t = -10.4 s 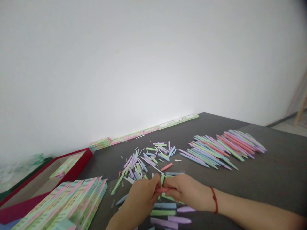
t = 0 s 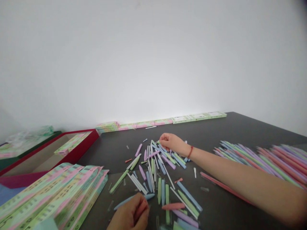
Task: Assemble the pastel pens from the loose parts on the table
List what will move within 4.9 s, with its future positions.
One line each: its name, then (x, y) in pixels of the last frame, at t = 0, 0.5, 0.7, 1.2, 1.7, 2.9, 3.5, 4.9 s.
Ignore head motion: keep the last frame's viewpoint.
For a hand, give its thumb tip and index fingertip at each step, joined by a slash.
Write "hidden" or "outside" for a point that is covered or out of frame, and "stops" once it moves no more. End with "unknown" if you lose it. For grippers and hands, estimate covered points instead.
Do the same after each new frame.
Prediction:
coral pen upper barrel: hidden (153, 212) (156, 210) (156, 208) (156, 208) (154, 205) (161, 206) (160, 201)
small coral pen plunger: (159, 141) (173, 189) (172, 193) (169, 208) (170, 214) (170, 209) (176, 186) (172, 176)
right hand: (158, 142)/(156, 143) (173, 205)/(179, 205) (173, 202)/(175, 201) (171, 204)/(174, 204) (174, 209)/(174, 212) (174, 209)/(178, 211) (178, 182)/(181, 187) (176, 177)/(176, 178)

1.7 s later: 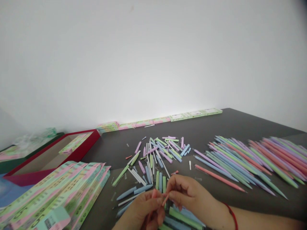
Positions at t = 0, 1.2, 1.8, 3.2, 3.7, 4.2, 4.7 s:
small coral pen plunger: (166, 200) (166, 196) (172, 177) (169, 169) stops
left hand: (165, 197)/(164, 209) (163, 196)/(156, 202) (156, 195)/(156, 196) (147, 133)/(146, 129) (155, 131)/(155, 128) (147, 134)/(147, 131) unknown
right hand: (169, 196)/(169, 199) (169, 195)/(173, 197) (173, 174)/(176, 178) (172, 170)/(172, 170) stops

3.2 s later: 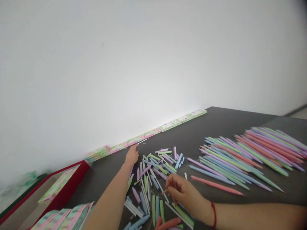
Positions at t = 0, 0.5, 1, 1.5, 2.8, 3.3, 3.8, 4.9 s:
small coral pen plunger: (165, 191) (163, 193) (164, 193) (165, 193) (164, 193) (165, 193) (168, 186) (167, 211)
left hand: (141, 151)/(139, 147) (149, 147)/(148, 143) (141, 152)/(140, 149) unknown
right hand: (168, 191)/(169, 192) (167, 193)/(166, 192) (168, 192)/(167, 192) (169, 191)/(168, 192) (168, 192)/(167, 192) (168, 192)/(168, 193) (172, 186)/(173, 187) (170, 214)/(170, 215)

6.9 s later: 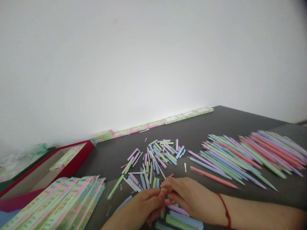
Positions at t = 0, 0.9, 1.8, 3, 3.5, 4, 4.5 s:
coral pen upper barrel: (162, 194) (147, 187) (151, 188) hidden hidden hidden hidden
white pen refill: hidden hidden (157, 168) (149, 169) (156, 174) (159, 176) (159, 177)
left hand: (164, 196)/(165, 211) (148, 173)/(147, 192) (152, 175)/(159, 191) (151, 173)/(151, 180) (157, 179)/(157, 186) (159, 179)/(158, 187) (160, 180)/(159, 190)
right hand: (169, 194)/(162, 193) (173, 188)/(173, 183) (160, 163)/(160, 165) (160, 180)/(162, 180) (165, 154)/(166, 161) (164, 160)/(168, 166) (164, 162)/(167, 167)

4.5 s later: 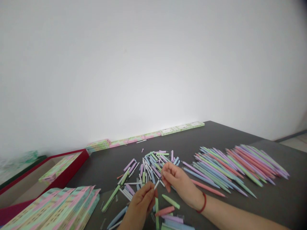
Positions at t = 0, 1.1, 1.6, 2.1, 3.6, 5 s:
coral pen tapered lower barrel: (165, 211) (163, 210) (168, 165) (167, 173) (171, 184) (165, 173)
white pen refill: (156, 185) (148, 180) (154, 184) (157, 186) (153, 184) (158, 185)
left hand: (157, 188)/(156, 198) (150, 184)/(150, 193) (155, 187)/(153, 196) (157, 190)/(155, 201) (153, 189)/(153, 190) (158, 191)/(157, 196)
right hand: (161, 170)/(164, 175) (160, 213)/(165, 207) (167, 163)/(167, 169) (164, 175)/(165, 177) (173, 187)/(171, 185) (159, 177)/(162, 180)

